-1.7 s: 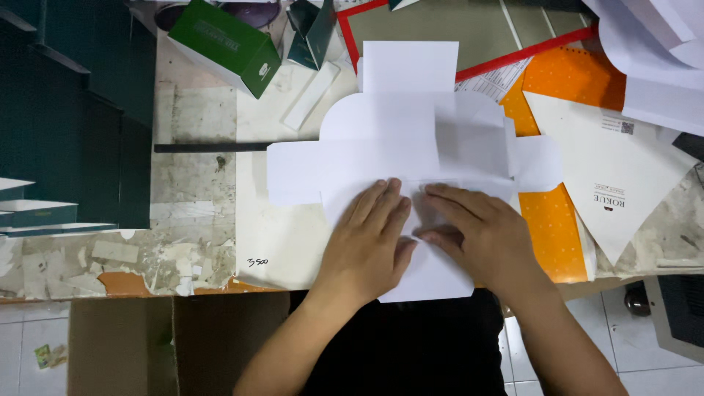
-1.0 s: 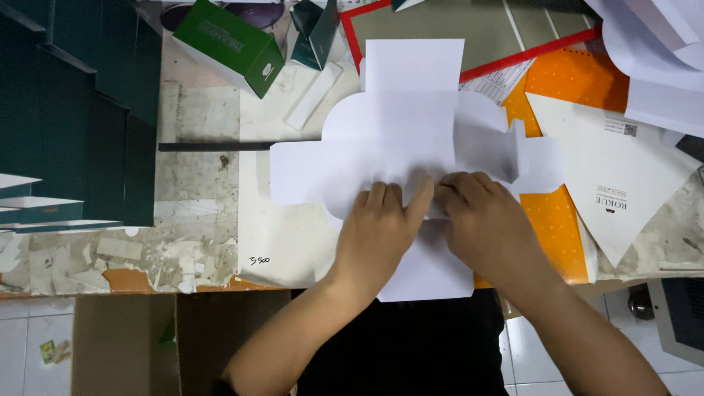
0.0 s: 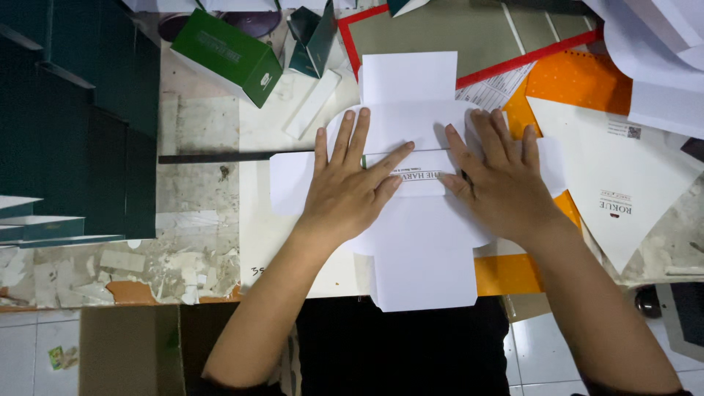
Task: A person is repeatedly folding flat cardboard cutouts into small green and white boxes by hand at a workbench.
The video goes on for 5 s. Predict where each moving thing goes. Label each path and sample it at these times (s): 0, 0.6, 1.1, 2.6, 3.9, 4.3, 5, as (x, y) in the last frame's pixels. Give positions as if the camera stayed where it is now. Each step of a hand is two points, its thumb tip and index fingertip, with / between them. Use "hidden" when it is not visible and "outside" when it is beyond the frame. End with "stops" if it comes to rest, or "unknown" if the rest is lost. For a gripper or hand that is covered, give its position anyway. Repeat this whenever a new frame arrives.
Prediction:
left hand: (400, 182)/(410, 150) (404, 267)/(396, 224) (328, 245)/(345, 243) (397, 257)/(403, 232) (385, 183)/(404, 147) (395, 184)/(413, 148) (421, 209)/(402, 143)
right hand: (444, 180)/(447, 139) (443, 268)/(448, 228) (455, 252)/(448, 230) (434, 251)/(442, 225) (459, 189)/(438, 146) (440, 194)/(446, 144) (426, 195)/(420, 151)

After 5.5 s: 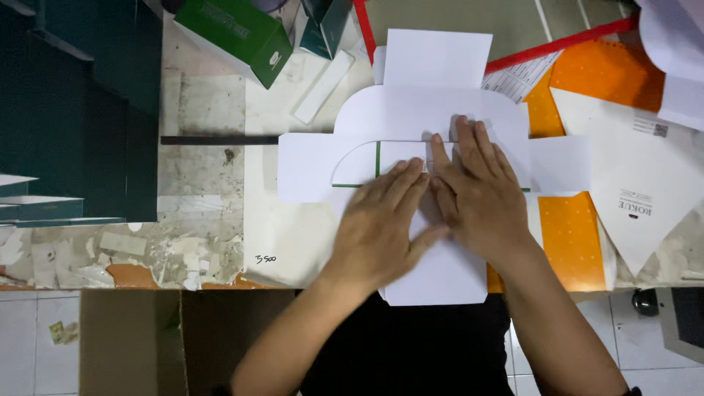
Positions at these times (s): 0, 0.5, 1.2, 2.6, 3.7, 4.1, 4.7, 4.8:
green and white cardboard box cutout: (430, 158) (431, 159) (431, 159) (431, 158) (413, 174) (411, 163) (420, 152) (423, 153)
left hand: (448, 233)/(425, 182) (398, 181)/(389, 114) (376, 191)/(368, 99) (335, 192)/(339, 92) (391, 284)/(397, 279) (380, 264)/(406, 252) (401, 232)/(411, 197) (404, 230)/(416, 211)
right hand: (438, 191)/(433, 143) (416, 186)/(426, 139) (417, 187)/(416, 139) (417, 187)/(416, 141) (523, 176)/(499, 189) (483, 255)/(453, 223) (436, 239)/(478, 197) (439, 241)/(495, 179)

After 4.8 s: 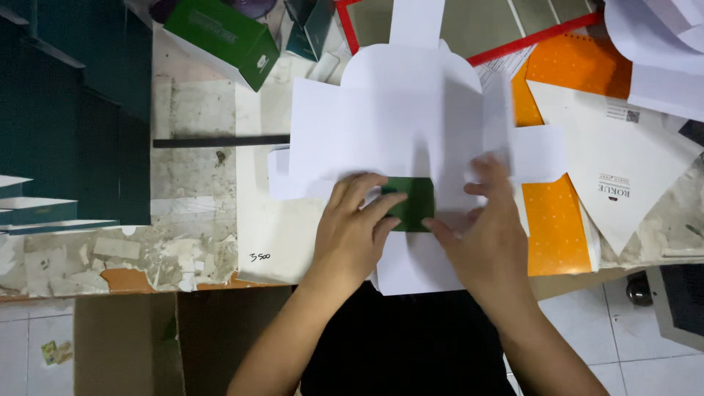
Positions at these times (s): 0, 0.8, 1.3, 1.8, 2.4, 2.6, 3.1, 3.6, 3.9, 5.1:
green and white cardboard box cutout: (409, 145) (405, 142) (407, 140) (413, 131) stops
left hand: (395, 220)/(405, 201) (394, 215)/(402, 207) (388, 215)/(417, 178) (380, 182)/(413, 135) (400, 165)/(413, 137) (401, 165)/(412, 135) (402, 170)/(414, 135) (418, 166)/(431, 131) (417, 165)/(431, 131) (352, 178)/(388, 148)
right hand: (429, 230)/(479, 167) (412, 238)/(422, 192) (423, 235)/(428, 195) (441, 172)/(441, 146) (432, 164)/(425, 129) (428, 196)/(438, 158) (484, 183)/(476, 173) (432, 203)/(424, 165) (436, 204)/(420, 164) (404, 210)/(393, 169)

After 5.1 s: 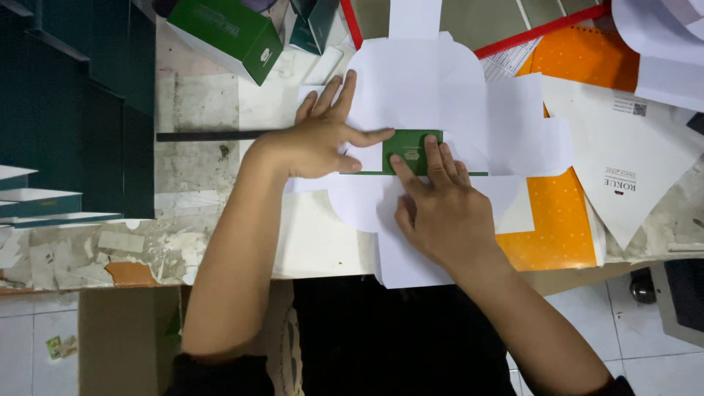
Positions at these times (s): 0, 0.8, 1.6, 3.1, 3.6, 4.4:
green and white cardboard box cutout: (415, 121) (419, 118) (427, 169) (423, 195) (421, 212) (420, 210)
left hand: (356, 172)/(392, 142) (366, 184)/(382, 134) (227, 197)/(259, 156) (373, 224)/(367, 144) (377, 212)/(379, 157) (370, 208)/(378, 163)
right hand: (408, 204)/(396, 163) (421, 223)/(394, 202) (512, 228)/(513, 218) (489, 217)/(526, 134) (480, 210)/(479, 169) (506, 191)/(493, 187)

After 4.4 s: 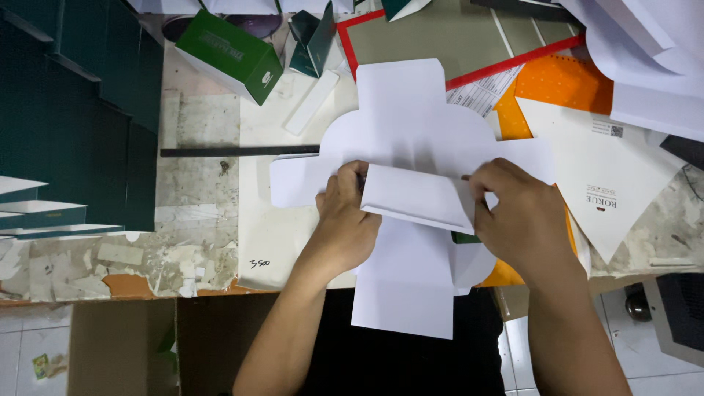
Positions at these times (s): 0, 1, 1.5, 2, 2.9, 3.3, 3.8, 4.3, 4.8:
left hand: (364, 224)/(372, 180) (398, 251)/(375, 176) (380, 187)/(388, 185) (366, 179)/(379, 189) (390, 210)/(387, 190) (368, 188)/(370, 188) (382, 180)/(390, 191) (404, 177)/(413, 192) (407, 178)/(416, 189)
right hand: (492, 208)/(480, 203) (464, 210)/(455, 183) (468, 193)/(460, 190) (444, 196)/(438, 178) (458, 189)/(462, 188) (460, 187)/(462, 187) (457, 181)/(461, 184) (455, 180)/(462, 187) (444, 210)/(449, 171)

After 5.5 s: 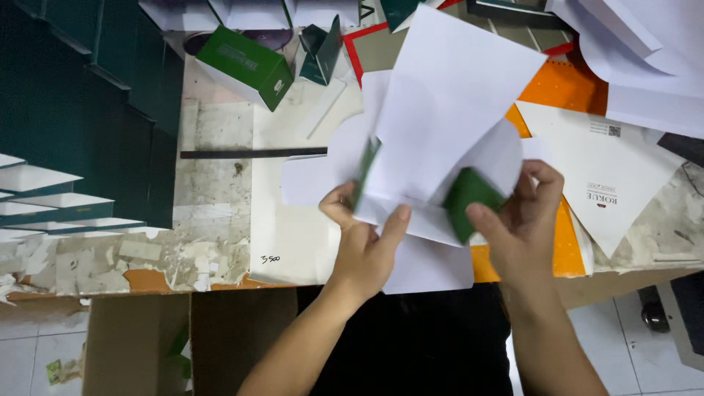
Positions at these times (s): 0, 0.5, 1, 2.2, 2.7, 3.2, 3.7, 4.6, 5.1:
green and white cardboard box cutout: (431, 160) (421, 194) (426, 207) (423, 210) (425, 208) (430, 214) (424, 219) (413, 220) (411, 222)
left hand: (409, 222)/(360, 204) (369, 194)/(376, 179) (386, 190)/(380, 186) (388, 259)/(382, 203) (384, 195)/(394, 192) (397, 190)/(409, 199) (389, 215)/(394, 187) (376, 218)/(382, 191) (382, 213)/(410, 161)
right hand: (475, 216)/(523, 175) (473, 204)/(474, 194) (467, 202)/(475, 196) (458, 227)/(463, 199) (468, 193)/(464, 193) (466, 199)/(459, 200) (449, 199)/(443, 173) (442, 189)/(430, 169) (437, 191)/(426, 171)

